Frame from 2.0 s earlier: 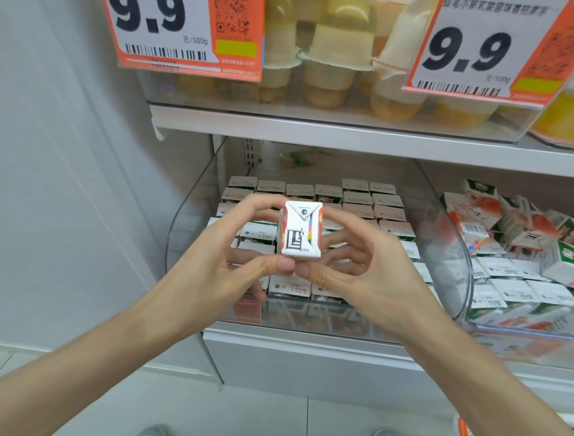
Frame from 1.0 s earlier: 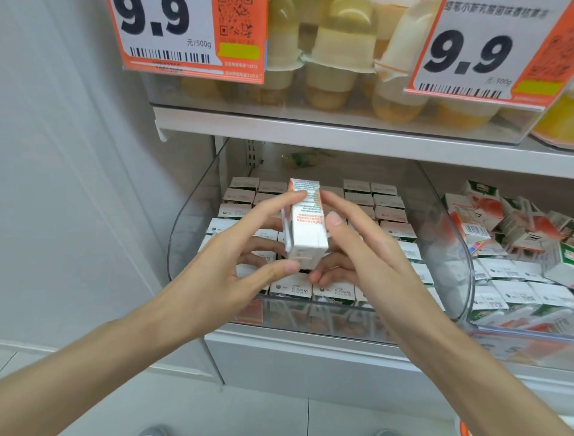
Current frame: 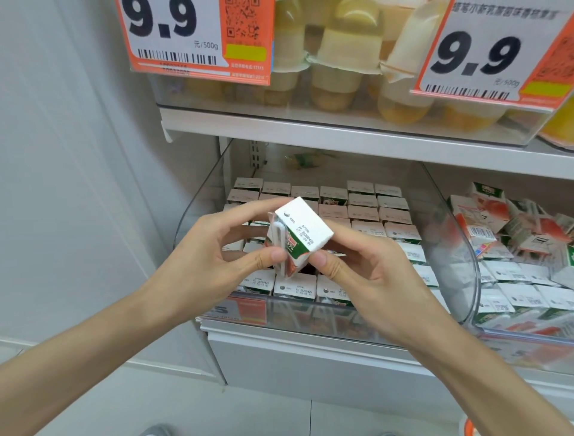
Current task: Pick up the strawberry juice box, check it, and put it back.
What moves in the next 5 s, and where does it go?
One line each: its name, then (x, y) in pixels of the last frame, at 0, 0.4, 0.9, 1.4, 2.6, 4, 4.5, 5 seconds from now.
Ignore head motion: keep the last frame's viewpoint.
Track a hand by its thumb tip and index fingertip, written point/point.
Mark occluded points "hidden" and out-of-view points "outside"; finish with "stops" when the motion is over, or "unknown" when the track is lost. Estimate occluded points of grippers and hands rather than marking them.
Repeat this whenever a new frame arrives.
small red and green juice carton: (298, 236) (292, 243) (300, 236) (287, 223) (300, 235) (288, 258) (288, 258) hidden
small red and green juice carton: (262, 253) (262, 253) (262, 253) (262, 253) (262, 253) (262, 253) (266, 229) (310, 229)
left hand: (282, 252)/(293, 201) (289, 263)/(276, 231) (269, 212)/(274, 191) (278, 254)/(270, 223) (289, 259)/(289, 210) (237, 271)/(248, 215) (252, 231)/(266, 201) (279, 230)/(300, 215)
right hand: (311, 255)/(292, 221) (335, 218)/(306, 220) (315, 253)/(314, 223) (311, 239)/(301, 205) (306, 248)/(307, 212) (260, 263)/(266, 240) (285, 208)/(282, 196) (332, 228)/(329, 222)

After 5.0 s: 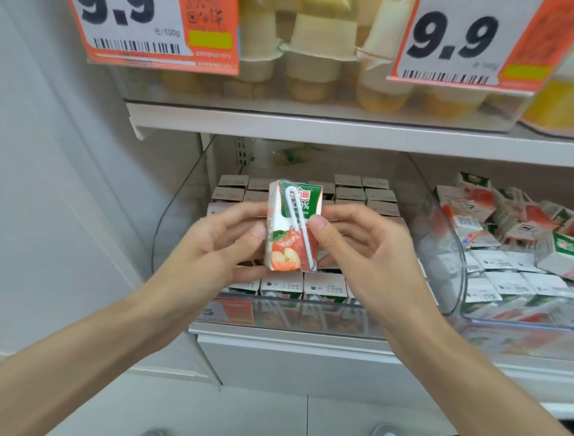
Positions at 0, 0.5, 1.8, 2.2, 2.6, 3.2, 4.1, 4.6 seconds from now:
small red and green juice carton: (294, 226) (278, 228) (287, 223) (283, 226) (283, 226) (281, 235) (286, 223) (279, 225)
left hand: (262, 228)/(284, 211) (270, 238)/(291, 222) (262, 232)/(277, 211) (260, 234)/(274, 222) (260, 230)/(275, 217) (275, 253)/(284, 218) (265, 243)/(269, 212) (265, 239)/(263, 209)
right hand: (316, 224)/(313, 217) (293, 237)/(293, 210) (310, 222)/(310, 206) (301, 231)/(298, 206) (299, 238)/(303, 204) (291, 236)/(291, 212) (311, 223)/(293, 223) (299, 228)/(289, 217)

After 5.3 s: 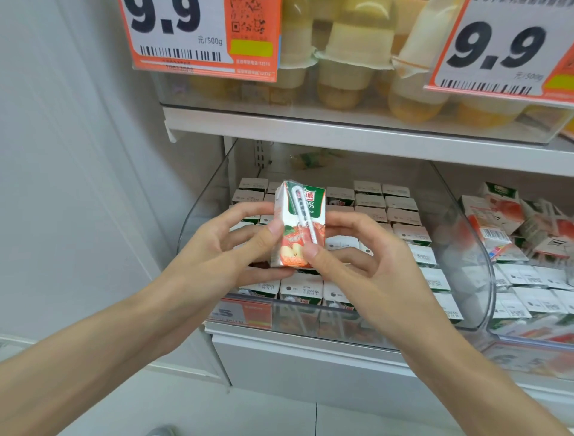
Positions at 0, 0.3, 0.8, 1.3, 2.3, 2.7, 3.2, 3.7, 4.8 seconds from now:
small red and green juice carton: (300, 225) (300, 223) (294, 239) (304, 248) (307, 226) (318, 219) (319, 234) (321, 243) (310, 244)
left hand: (279, 227)/(287, 210) (282, 230)/(291, 204) (293, 256)/(289, 224) (291, 232)/(297, 214) (296, 263)/(301, 208) (312, 251)/(305, 181) (316, 296)/(317, 174) (321, 293)/(314, 194) (305, 274)/(302, 222)
right hand: (309, 249)/(312, 221) (316, 242)/(316, 214) (307, 248)/(298, 234) (321, 226)/(314, 205) (306, 262)/(303, 205) (324, 240)/(314, 211) (329, 237)/(320, 206) (344, 234)/(333, 186) (326, 249)/(317, 228)

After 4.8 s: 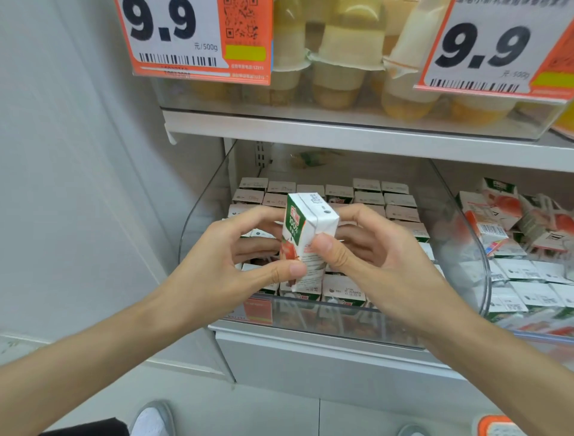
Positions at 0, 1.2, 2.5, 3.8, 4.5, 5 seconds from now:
small red and green juice carton: (307, 241) (293, 236) (257, 256) (257, 256) hidden hidden
small red and green juice carton: hidden hidden (223, 248) (235, 229) (310, 251) (305, 243)
left hand: (302, 270)/(300, 220) (297, 261)/(285, 221) (225, 257)/(231, 228) (233, 251)/(227, 192) (292, 248)/(308, 227) (284, 250)/(303, 219)
right hand: (322, 246)/(314, 226) (299, 240)/(281, 219) (268, 259)/(262, 252) (251, 234)/(256, 212) (327, 236)/(334, 210) (327, 230)/(333, 220)

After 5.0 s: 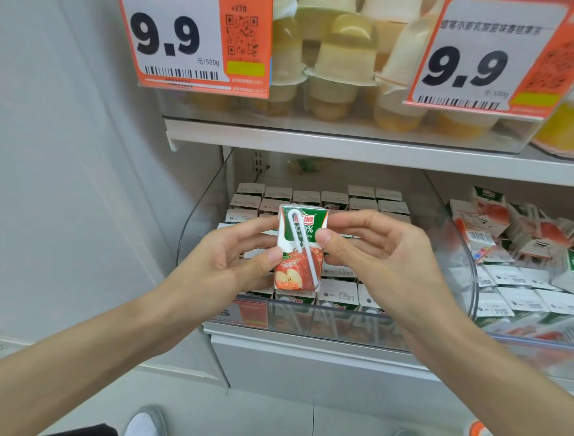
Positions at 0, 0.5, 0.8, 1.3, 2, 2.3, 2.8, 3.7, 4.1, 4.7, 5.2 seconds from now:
small red and green juice carton: (300, 248) (301, 251) (291, 240) (288, 234) (290, 230) (283, 240) (285, 241) (292, 242) (285, 243) (288, 244) (288, 236)
left hand: (280, 254)/(298, 224) (285, 255)/(304, 222) (286, 247)/(297, 217) (278, 243)/(299, 225) (266, 238)/(274, 212) (279, 249)/(297, 232) (267, 234)/(282, 219) (270, 243)/(279, 224) (269, 247)/(281, 219) (278, 261)/(284, 225) (273, 248)/(272, 225)
right hand: (322, 236)/(327, 226) (326, 234)/(320, 231) (314, 232)/(304, 219) (306, 244)/(293, 230) (316, 232)/(306, 226) (306, 239)/(289, 224) (306, 246)/(297, 239) (308, 243)/(306, 223) (295, 250)/(296, 226) (294, 254)/(290, 229) (305, 249)/(297, 218)

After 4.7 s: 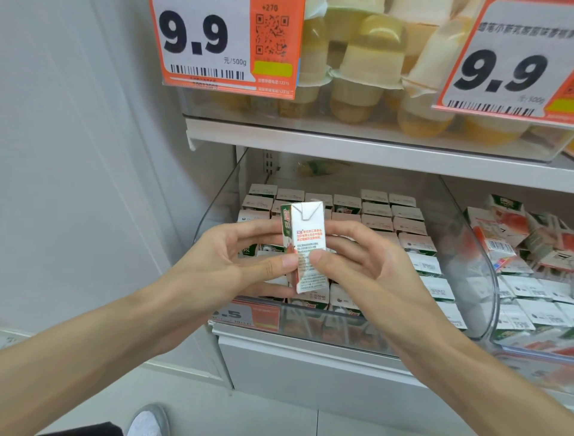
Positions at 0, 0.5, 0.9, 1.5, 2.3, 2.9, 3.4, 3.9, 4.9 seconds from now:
small red and green juice carton: (305, 247) (305, 239) (307, 245) (309, 246) (307, 240) (302, 241) (317, 242) (301, 246) (318, 236)
left hand: (294, 265)/(299, 228) (290, 251)/(287, 227) (292, 265)/(297, 233) (294, 261)/(285, 219) (298, 250)/(287, 215) (287, 273)/(288, 234) (283, 234)/(283, 216) (294, 238)/(301, 247) (312, 261)/(316, 212)
right hand: (310, 258)/(306, 232) (322, 253)/(313, 221) (311, 260)/(306, 228) (315, 264)/(311, 217) (329, 240)/(325, 215) (330, 218)/(306, 235) (347, 230)/(325, 215) (318, 258)/(315, 224) (313, 274)/(317, 216)

